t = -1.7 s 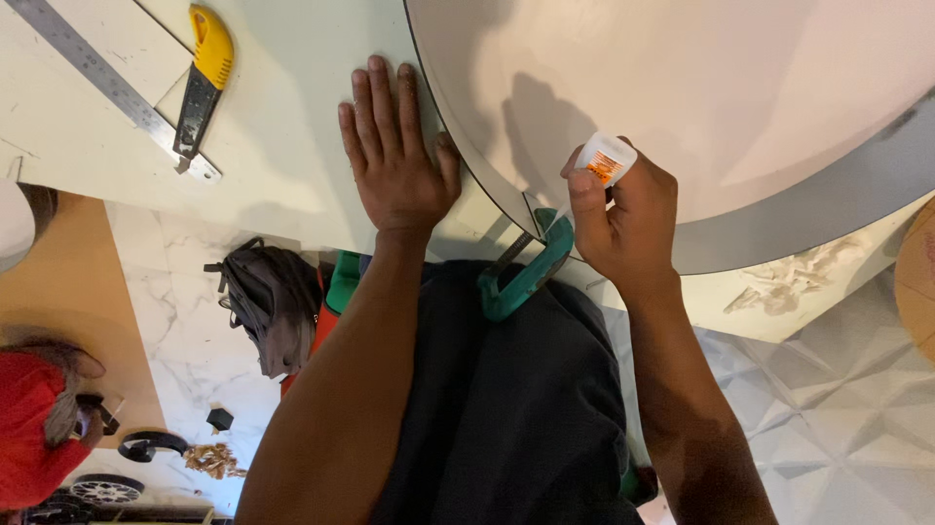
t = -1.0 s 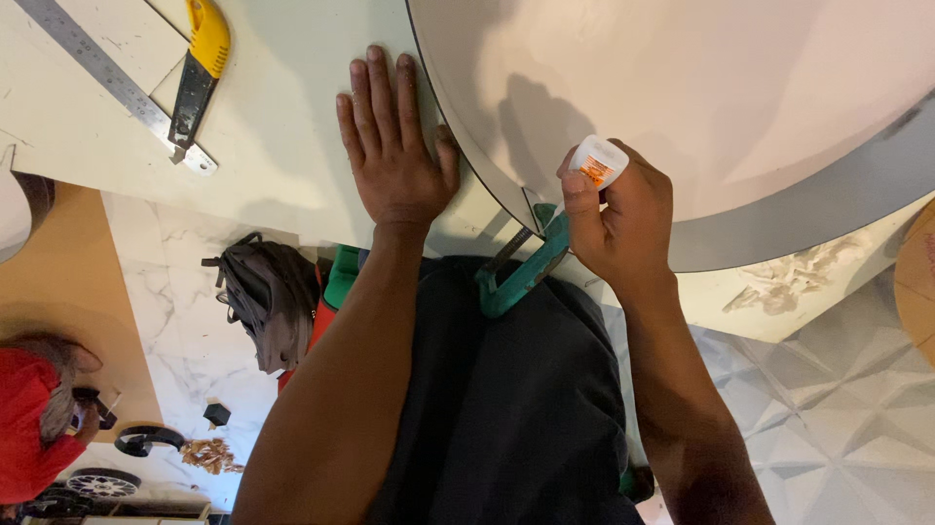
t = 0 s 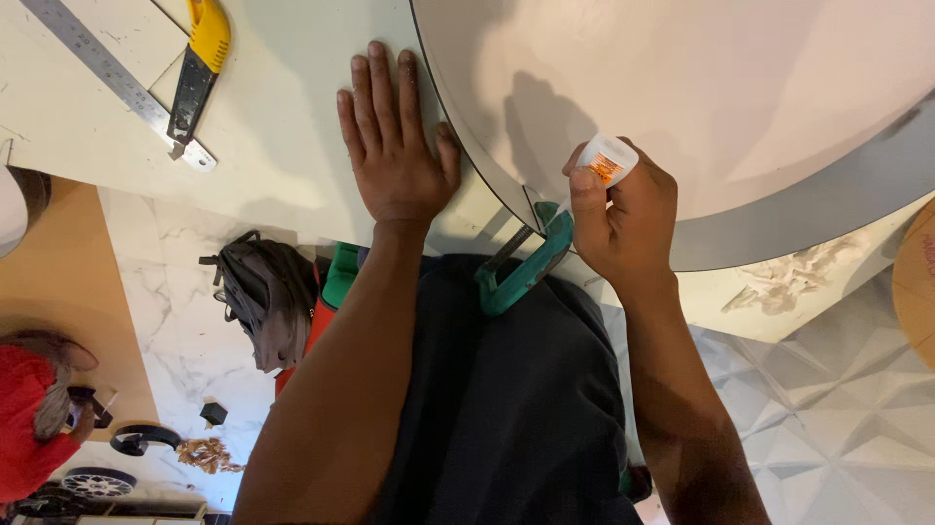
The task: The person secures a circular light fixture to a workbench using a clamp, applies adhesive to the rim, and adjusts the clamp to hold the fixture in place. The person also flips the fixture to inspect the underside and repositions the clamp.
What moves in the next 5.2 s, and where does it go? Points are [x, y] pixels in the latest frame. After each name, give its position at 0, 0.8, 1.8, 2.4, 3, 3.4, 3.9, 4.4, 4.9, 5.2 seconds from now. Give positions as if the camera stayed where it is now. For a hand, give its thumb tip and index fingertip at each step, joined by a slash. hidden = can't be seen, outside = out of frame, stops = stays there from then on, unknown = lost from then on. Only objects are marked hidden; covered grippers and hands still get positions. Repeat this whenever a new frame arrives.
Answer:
small white glue bottle with orange label: [603, 162] [593, 167] [644, 154] [679, 170] [782, 344] [743, 364] [675, 312] [669, 313] stops
round light fixture with black rim and white face: [690, 77] [690, 77] [690, 77] [690, 77] [690, 77] [690, 77] [690, 77] outside outside outside
left hand: [441, 124]/[406, 58] [443, 125]/[406, 57] [440, 123]/[406, 58] [444, 126]/[408, 57] [446, 135]/[413, 70] [412, 131]/[418, 99] [440, 160]/[444, 156] [508, 178]/[498, 191] [513, 186]/[499, 200] [517, 193]/[504, 206]
right hand: [585, 168]/[572, 182] [571, 171]/[569, 192] [638, 151]/[598, 162] [673, 164]/[676, 149] [792, 351]/[781, 303] [745, 351]/[774, 334] [668, 296]/[683, 304] [657, 300]/[676, 299] stops

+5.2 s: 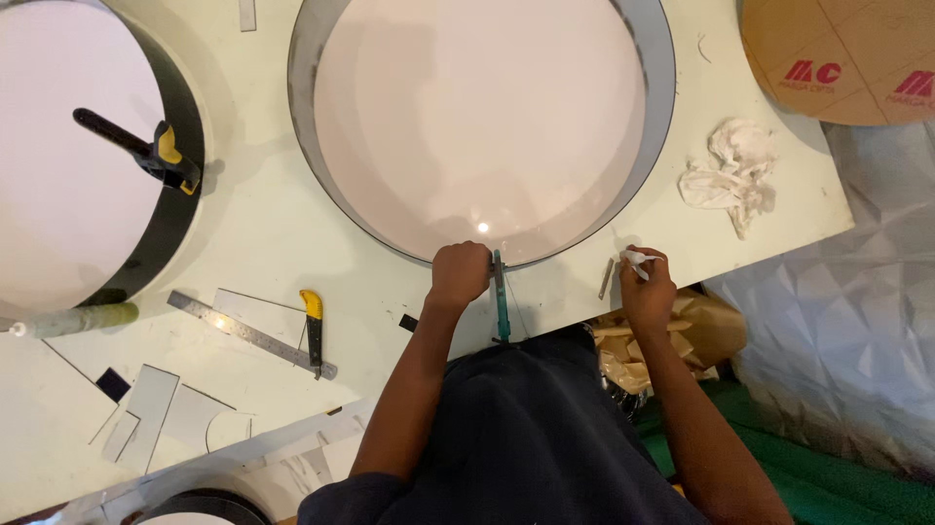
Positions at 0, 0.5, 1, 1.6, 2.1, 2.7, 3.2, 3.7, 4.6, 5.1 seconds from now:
round light fixture with black rim and white face: [481, 93] [478, 96] [475, 96] [484, 90] [484, 64] outside outside outside outside outside
green C-clamp: [501, 299] [501, 299] [501, 299] [501, 299] [500, 251] [405, 105] [395, 62] [406, 63] [412, 74] [451, 54]
left hand: [478, 270]/[475, 280] [483, 270]/[481, 266] [490, 278]/[481, 271] [494, 265]/[483, 269] [484, 200]/[480, 195] [392, 42]/[416, 41] [373, 4]/[377, 41] [382, 6]/[371, 45] [399, 20]/[402, 59] [420, 0]/[430, 36]
right hand: [624, 259]/[637, 252] [621, 261]/[636, 253] [582, 299]/[573, 289] [516, 261]/[517, 262] [519, 203]/[519, 189] [463, 62]/[468, 32] [443, 14]/[456, 12] [453, 20]/[459, 16] [459, 42]/[460, 22] [474, 21]/outside

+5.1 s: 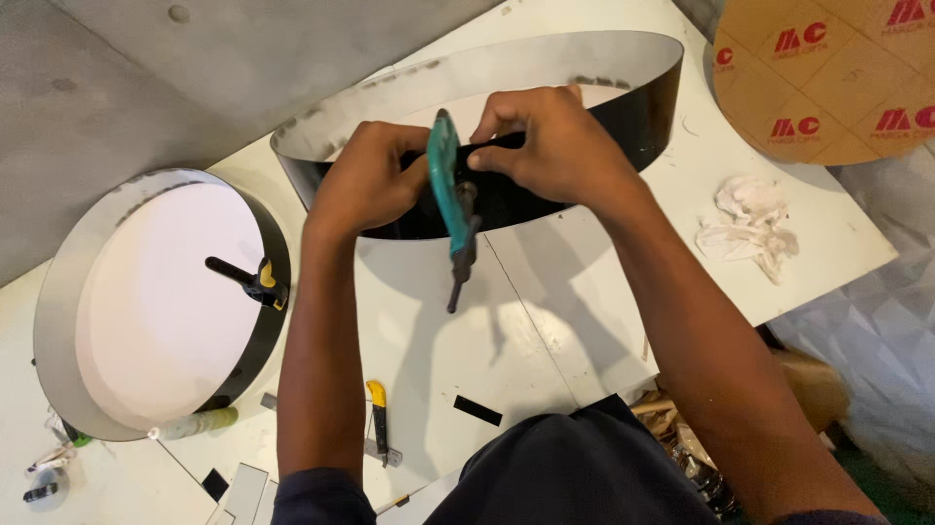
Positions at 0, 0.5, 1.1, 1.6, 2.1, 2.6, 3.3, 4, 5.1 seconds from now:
round light fixture with black rim and white face: [479, 128] [481, 140] [498, 212] [507, 231] [503, 222] [502, 217] [506, 210] stops
green C-clamp: [449, 195] [490, 230] [528, 364] [536, 374] stops
left hand: [436, 157]/[445, 177] [479, 184]/[468, 199] [518, 337]/[509, 340] [525, 357]/[520, 353] [523, 354]/[519, 356] [527, 353]/[537, 330] [524, 350]/[534, 345] [531, 352]/[539, 340] [526, 354]/[525, 363]
right hand: [471, 164]/[474, 147] [500, 195]/[507, 177] [537, 337]/[534, 334] [548, 355]/[543, 352] [550, 351]/[542, 350] [543, 351]/[545, 350] [541, 349]/[548, 349] [544, 352]/[545, 347] [543, 349]/[535, 331]

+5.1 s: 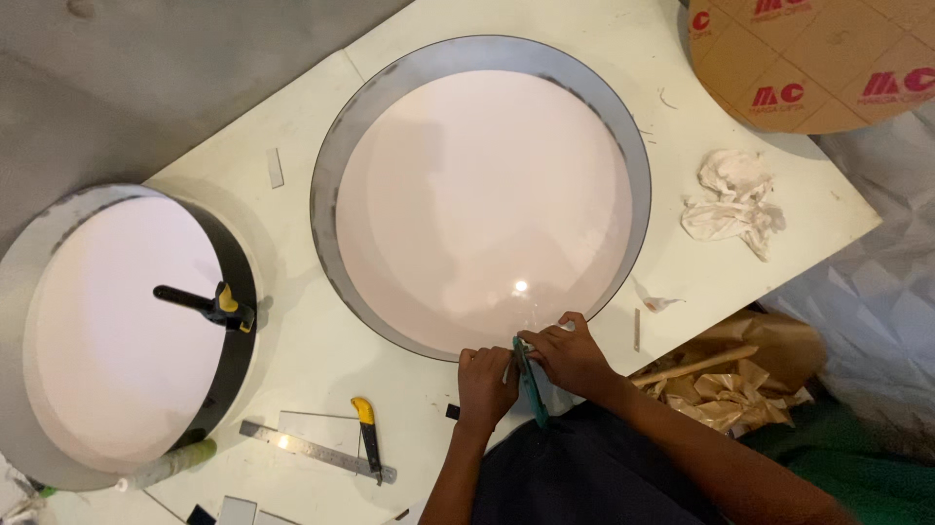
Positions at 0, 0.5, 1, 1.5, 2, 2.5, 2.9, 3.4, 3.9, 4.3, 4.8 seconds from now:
left hand: [512, 357]/[511, 368] [509, 360]/[507, 372] [504, 357]/[505, 372] [506, 360]/[505, 366] [507, 358]/[507, 364] [507, 359]/[505, 371] [505, 357]/[504, 369] [502, 356]/[504, 370] [511, 355]/[507, 362] [510, 354]/[506, 346] [510, 360]/[514, 332]
right hand: [529, 351]/[520, 333] [528, 353]/[517, 334] [527, 354]/[520, 334] [522, 352]/[515, 316] [525, 353]/[514, 319] [529, 357]/[527, 351] [529, 355]/[529, 351] [527, 353]/[529, 349] [527, 352]/[527, 341] [555, 402]/[562, 383] [516, 429]/[549, 421]

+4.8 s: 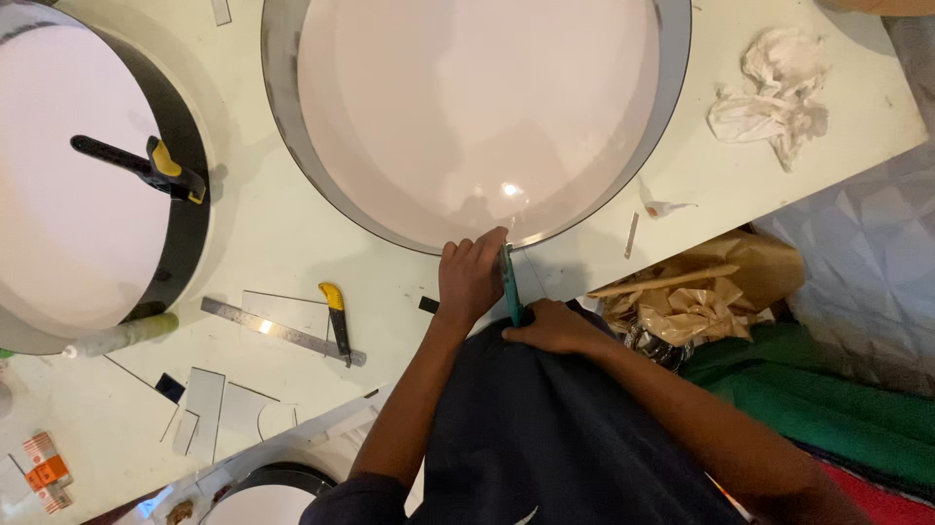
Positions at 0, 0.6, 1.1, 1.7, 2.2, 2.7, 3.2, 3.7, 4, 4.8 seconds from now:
round light fixture with black rim and white face: [476, 76] [475, 97] [479, 102] [478, 101] [480, 99] [484, 88] [480, 84] [473, 93] [473, 94] [477, 79]
right hand: [492, 328]/[527, 322] [496, 323]/[520, 324] [498, 325]/[512, 332] [515, 337]/[502, 329] [521, 342]/[502, 332] [515, 331]/[504, 326] [521, 321]/[499, 322] [531, 314]/[505, 327] [509, 321]/[504, 308] [516, 323]/[521, 298]

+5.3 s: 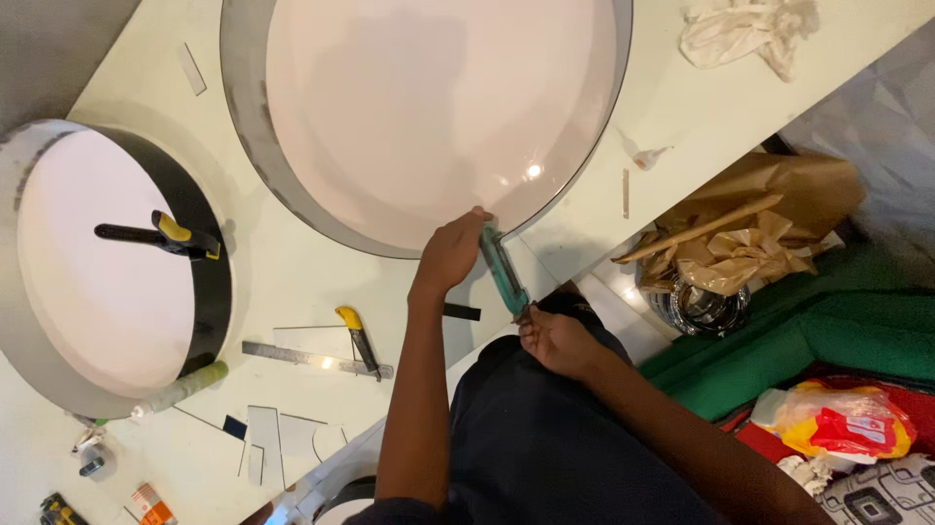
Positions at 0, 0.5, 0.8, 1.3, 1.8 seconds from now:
round light fixture with black rim and white face: [428, 85] [434, 78] [429, 77] stops
green C-clamp: [503, 273] [494, 276] [494, 277] [503, 273] [520, 262]
left hand: [475, 214]/[494, 211] [476, 195]/[506, 221] [471, 196]/[502, 223] [467, 197]/[501, 227] [481, 186]/[512, 219]
right hand: [528, 307]/[523, 315] [517, 314]/[518, 308] [525, 311]/[521, 300] [511, 278]/[507, 267] [529, 270]/[522, 261]

